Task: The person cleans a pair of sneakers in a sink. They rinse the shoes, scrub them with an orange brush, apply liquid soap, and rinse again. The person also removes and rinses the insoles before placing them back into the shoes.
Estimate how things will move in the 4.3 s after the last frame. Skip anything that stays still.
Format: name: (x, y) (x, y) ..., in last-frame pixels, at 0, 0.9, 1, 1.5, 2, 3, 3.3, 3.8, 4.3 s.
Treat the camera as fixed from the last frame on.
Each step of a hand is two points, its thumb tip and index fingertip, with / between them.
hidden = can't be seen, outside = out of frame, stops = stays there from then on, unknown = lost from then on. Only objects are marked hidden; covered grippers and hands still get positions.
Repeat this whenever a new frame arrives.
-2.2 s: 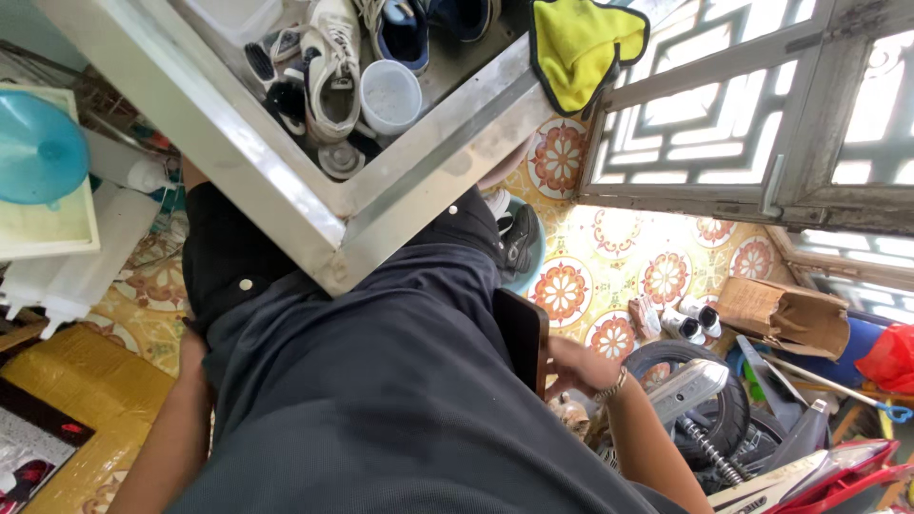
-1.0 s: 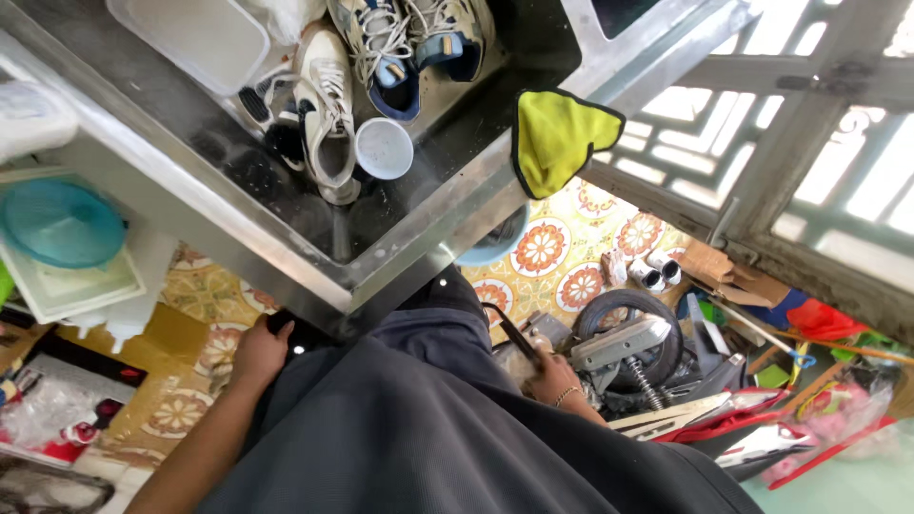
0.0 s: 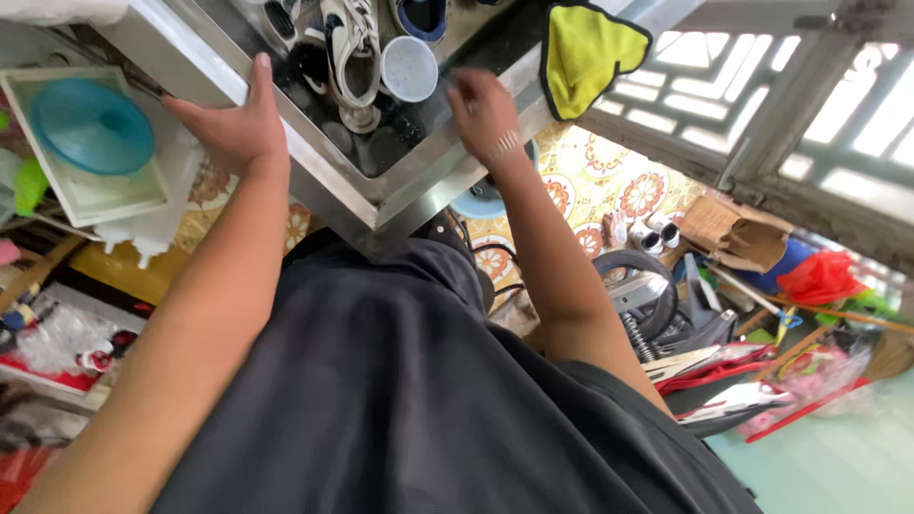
white sneaker with black swoosh: (353, 50) (361, 26) (366, 28) (369, 21) outside (432, 5) (412, 16) (367, 7) outside
left hand: (260, 69)/(165, 98) (281, 79)/(185, 100) (285, 81)/(189, 102) (294, 85)/(196, 106) (287, 85)/(188, 109) (288, 86)/(195, 109) (289, 87)/(195, 112) (293, 91)/(201, 116) (291, 79)/(193, 102)
right hand: (450, 91)/(455, 73) (387, 66)/(389, 18) (388, 75)/(390, 0) (394, 20)/outside outside outside (449, 7)/outside outside (333, 35)/(339, 9)

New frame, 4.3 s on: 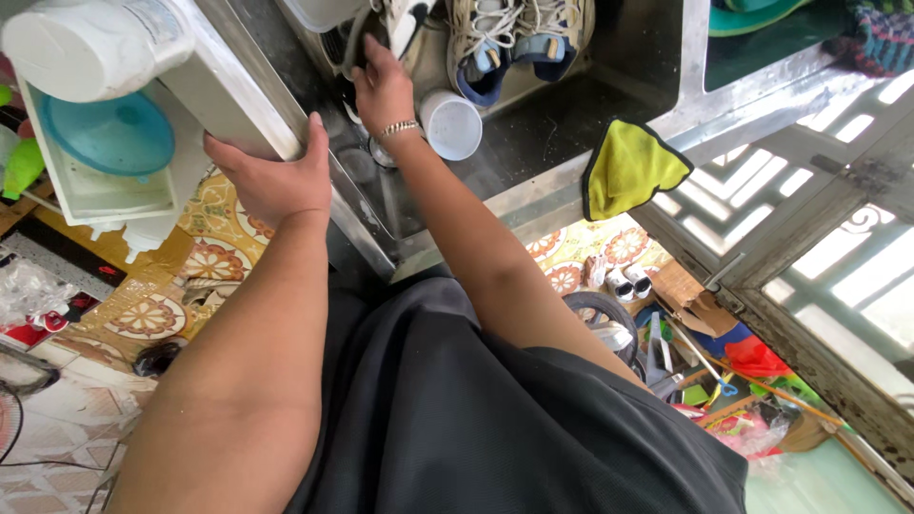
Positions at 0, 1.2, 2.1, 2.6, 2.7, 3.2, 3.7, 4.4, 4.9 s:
white sneaker with black swoosh: (393, 26) (423, 27) (393, 48) stops
grey insole with teal underside: hidden hidden (416, 67) (461, 192) (459, 213) (443, 236) (453, 251) (455, 256) (436, 244)
left hand: (315, 116)/(204, 125) (318, 109)/(198, 119) (302, 101)/(178, 105) (285, 86)/(169, 65) (345, 135)/(274, 83) (444, 214)/(456, 186) (443, 184)/(472, 162) (444, 181)/(468, 180) (400, 162)/(429, 160)
right hand: (359, 70)/(369, 46) (394, 43)/(413, 48) (428, 87)/(424, 68) (479, 244)/(506, 177) (476, 274)/(505, 204) (432, 328)/(448, 282) (448, 338)/(468, 283) (455, 331)/(474, 275) (458, 315)/(465, 273)

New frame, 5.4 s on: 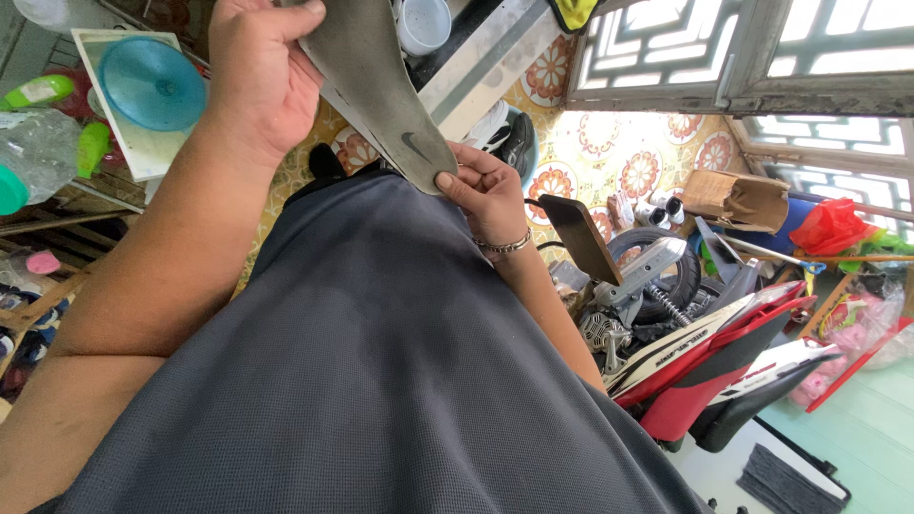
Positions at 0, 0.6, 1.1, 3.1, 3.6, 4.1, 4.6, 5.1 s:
white sneaker with black swoosh: hidden hidden hidden hidden hidden outside (288, 40) (259, 61)
grey insole with teal underside: (371, 79) (359, 78) (392, 134) (334, 8) stops
left hand: (312, 10)/outside (314, 5)/outside (405, 157)/(407, 112) (259, 71)/(253, 69) (255, 71)/(248, 71) (262, 76)/(255, 76) (241, 91)/(270, 70) (148, 70)/(264, 63)
right hand: (444, 180)/(440, 146) (445, 175)/(437, 148) (426, 153)/(409, 139) outside unknown

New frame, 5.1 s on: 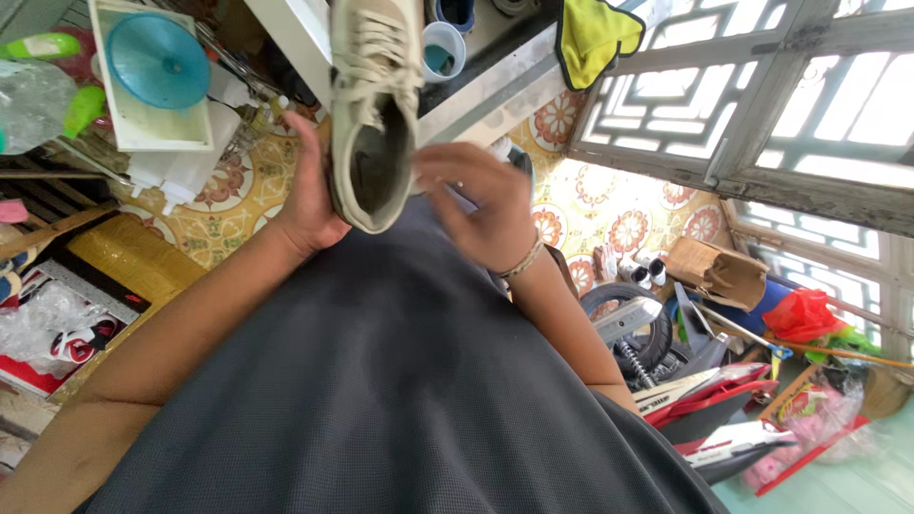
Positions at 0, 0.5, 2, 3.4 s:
white sneaker with black swoosh: (374, 107) (416, 152) (317, 45) (317, 45)
grey insole with teal underside: (438, 59) (438, 59) (438, 59) (354, 117)
grey insole with teal underside: (374, 171) hidden (418, 154) (273, 169)
white plastic cup: (441, 53) (441, 53) (441, 53) (323, 118)
left hand: (292, 114)/(387, 113) (351, 125)/(412, 148) (372, 138)/(387, 118) (269, 180)/(252, 148)
right hand: (432, 183)/(421, 161) (400, 211)/(393, 168) (453, 178)/(454, 176) (383, 116)/(396, 143)

